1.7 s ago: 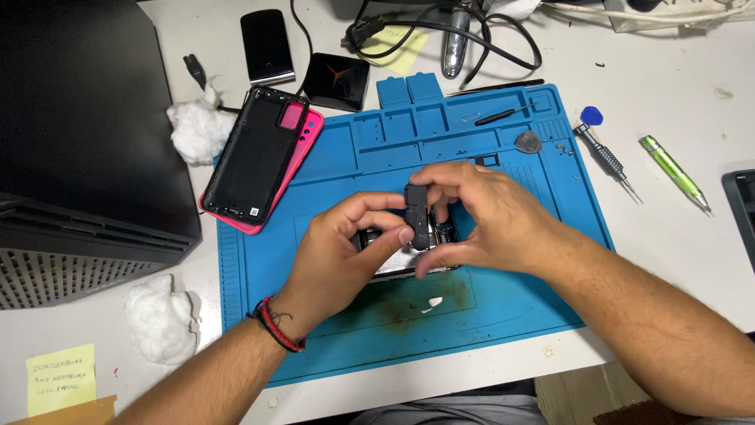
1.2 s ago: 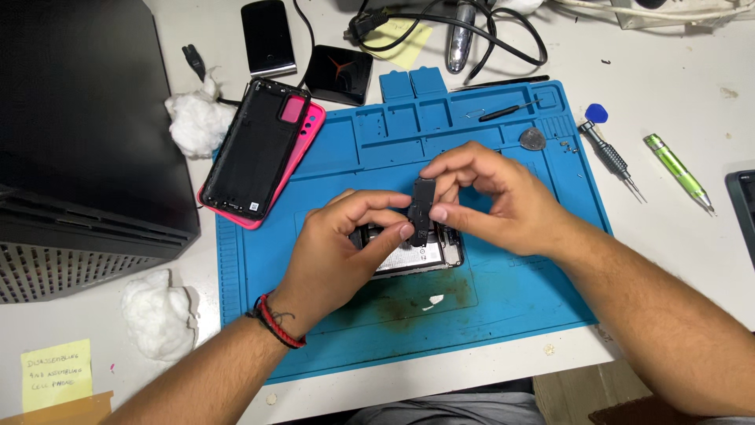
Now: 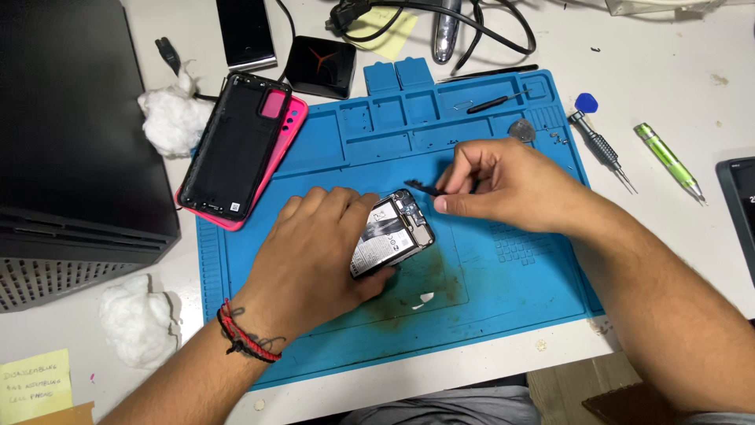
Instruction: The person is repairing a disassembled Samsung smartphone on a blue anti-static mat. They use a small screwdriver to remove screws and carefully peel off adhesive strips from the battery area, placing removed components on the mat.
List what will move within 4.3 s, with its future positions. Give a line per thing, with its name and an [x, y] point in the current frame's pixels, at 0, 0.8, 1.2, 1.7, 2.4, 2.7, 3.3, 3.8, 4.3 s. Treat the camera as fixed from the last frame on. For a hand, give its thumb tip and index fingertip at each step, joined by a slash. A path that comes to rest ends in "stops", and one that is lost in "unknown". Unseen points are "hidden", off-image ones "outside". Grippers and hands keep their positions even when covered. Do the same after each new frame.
opened Samsung smartphone: [368, 242] [388, 236] [380, 234] stops
small black plastic speaker cover: [427, 189] [443, 230] [426, 266] [428, 265] [431, 261] [431, 262] [433, 260] [432, 260] [435, 253]
left hand: [386, 276]/[377, 203] [363, 259]/[414, 227] [396, 282]/[399, 253] [421, 296]/[415, 268] [422, 278]/[403, 282] [419, 281]/[404, 288] [417, 290]/[403, 288] [423, 313]/[413, 283] [420, 308]/[422, 269]
right hand: [438, 209]/[451, 201] [458, 224]/[449, 212] [434, 257]/[431, 254] [430, 241]/[429, 236] [438, 240]/[439, 240] [438, 242]/[441, 238] [435, 241]/[443, 239] [435, 241]/[466, 227] [438, 229]/[458, 235]

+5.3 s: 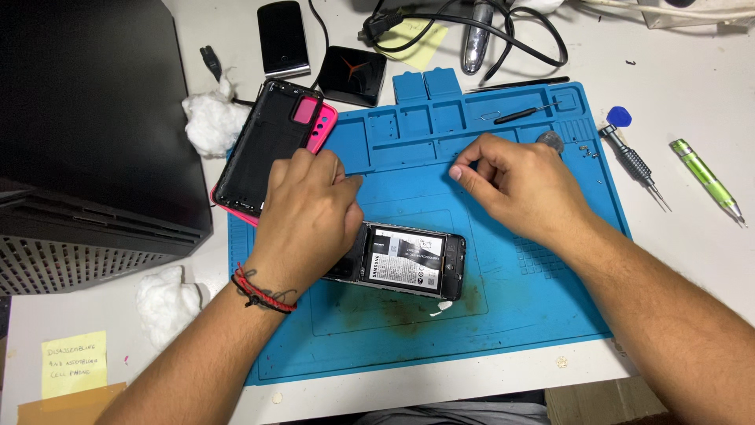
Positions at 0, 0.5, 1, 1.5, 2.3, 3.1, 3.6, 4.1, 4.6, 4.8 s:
opened Samsung smartphone: [392, 256] [392, 256] [392, 256] [392, 256] [373, 222] [372, 221] [373, 221] [377, 228] [370, 223] [370, 223]
small black plastic speaker cover: [453, 267] [453, 267] [453, 267] [453, 267] [422, 202] stops
left hand: [345, 198]/[355, 187] [346, 191]/[362, 182] [373, 236]/[380, 214] [404, 294]/[419, 235] [399, 254]/[380, 204] [397, 254]/[380, 202] [395, 254]/[380, 203] [391, 260]/[385, 207] [408, 264]/[416, 220] [420, 273]/[432, 233]
right hand: [464, 168]/[463, 167] [459, 178]/[455, 166] [467, 216]/[441, 204] [451, 193]/[455, 194] [461, 225]/[448, 222] [441, 229]/[443, 222] [444, 226]/[442, 221] [493, 152]/[486, 144] [526, 119]/[511, 111] [522, 117]/[516, 119]

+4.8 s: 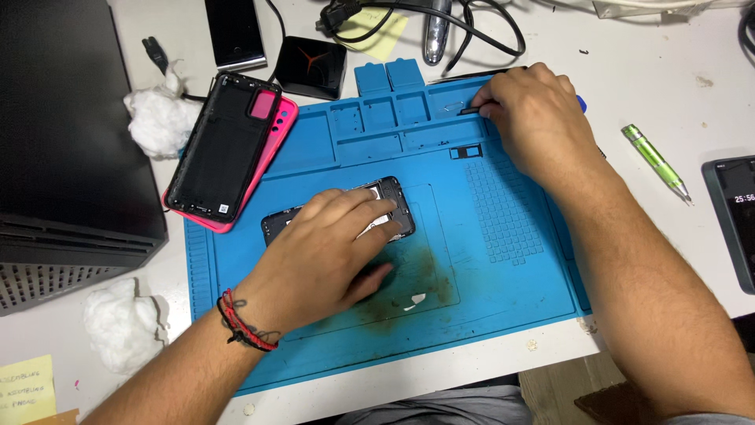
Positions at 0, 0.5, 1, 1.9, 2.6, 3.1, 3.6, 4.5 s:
small black screwdriver: [481, 107] [414, 199] [423, 202] [414, 212] [414, 216] stops
left hand: [391, 268]/[401, 227] [402, 239]/[397, 205] [411, 221]/[415, 213] [404, 227]/[406, 222] [406, 228]/[409, 223] [409, 230]/[414, 226] [415, 230]/[419, 224] [412, 229]/[417, 232]
right hand: [484, 106]/[479, 109] [415, 212]/[417, 188] [419, 210]/[423, 192] [420, 215]/[420, 206] [419, 221]/[421, 216] [410, 224]/[423, 221] stops

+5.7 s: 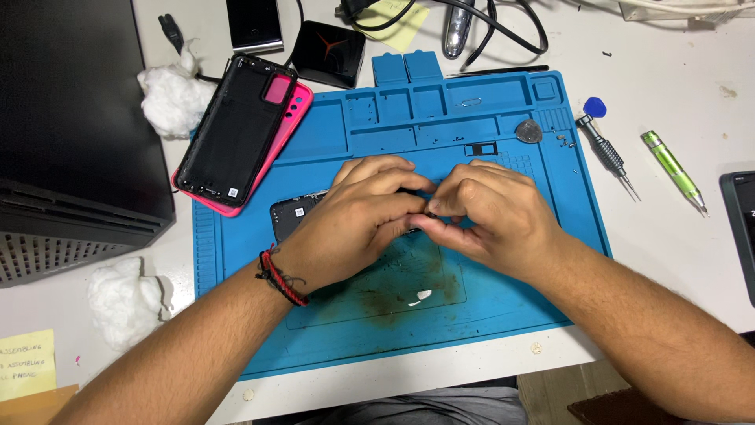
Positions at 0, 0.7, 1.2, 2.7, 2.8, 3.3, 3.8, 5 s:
small black screwdriver: [428, 211] [428, 214] [448, 190] [459, 174] stops
left hand: [420, 220]/[429, 213] [383, 202]/[414, 202] [377, 199]/[411, 199] [314, 141]/[307, 158] [311, 143]/[301, 173] [324, 151]/[306, 175] [322, 149]/[313, 170] [382, 181]/[351, 195]
right hand: [411, 226]/[447, 212] [414, 226]/[444, 212] [457, 183]/[488, 174] [450, 152]/[448, 142] [450, 149]/[449, 138] [415, 126]/[412, 113] [382, 92]/[382, 95] [402, 177]/[401, 181]

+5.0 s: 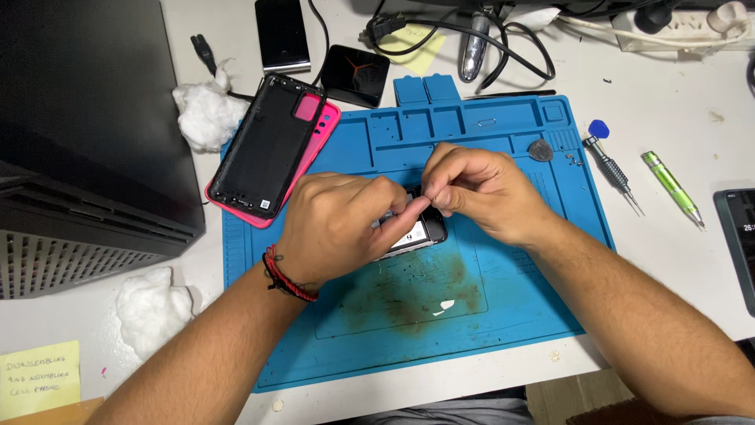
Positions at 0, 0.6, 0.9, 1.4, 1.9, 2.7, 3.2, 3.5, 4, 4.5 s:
small black screwdriver: [477, 191] [477, 191] [477, 191] [477, 191] [477, 191] [477, 191] [477, 191] [477, 191] [476, 189] [481, 126]
left hand: [420, 197]/[392, 210] [417, 200]/[390, 213] [381, 174]/[364, 209] [334, 139]/[321, 178] [343, 149]/[328, 179] [388, 189]/[386, 181] [391, 189]/[389, 193] stops
right hand: [432, 193]/[431, 197] [428, 194]/[427, 198] [436, 161]/[434, 161] [399, 129]/[402, 124] [436, 120]/[438, 110] [493, 148]/[478, 148] [473, 154]/[456, 152] [471, 159]/[460, 155] [474, 191]/[479, 186] [490, 124]/[487, 117]

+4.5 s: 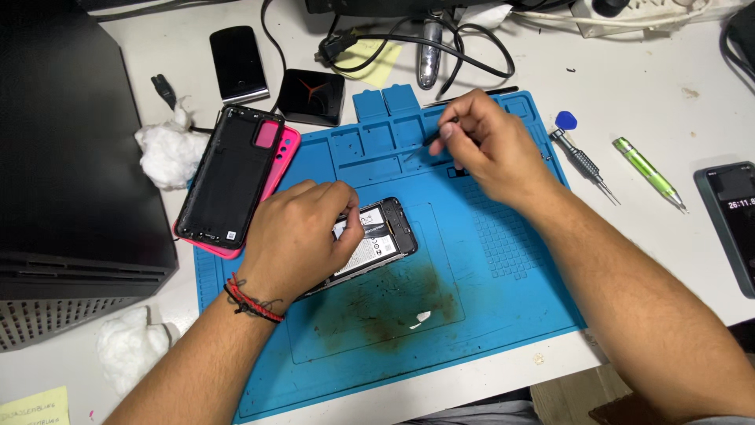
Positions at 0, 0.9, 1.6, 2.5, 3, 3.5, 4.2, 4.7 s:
small black plastic speaker cover: [399, 226] [399, 226] [399, 226] [399, 226] [399, 226] [399, 226] [415, 252] [413, 254]
small black screwdriver: [438, 135] [433, 138] [443, 132] [423, 195] stops
left hand: [350, 209]/[350, 212] [350, 210]/[350, 214] [349, 210]/[349, 214] [354, 211]/[351, 211] [352, 210]/[349, 213] [378, 265]/[389, 214] [387, 285]/[385, 260] [396, 287]/[408, 260]
right hand: [446, 132]/[442, 125] [441, 129]/[437, 129] [450, 128]/[448, 124] [421, 154]/[420, 160] [416, 166]/[407, 146] [432, 192]/[438, 193] [433, 217]/[427, 213] [445, 224]/[425, 222]

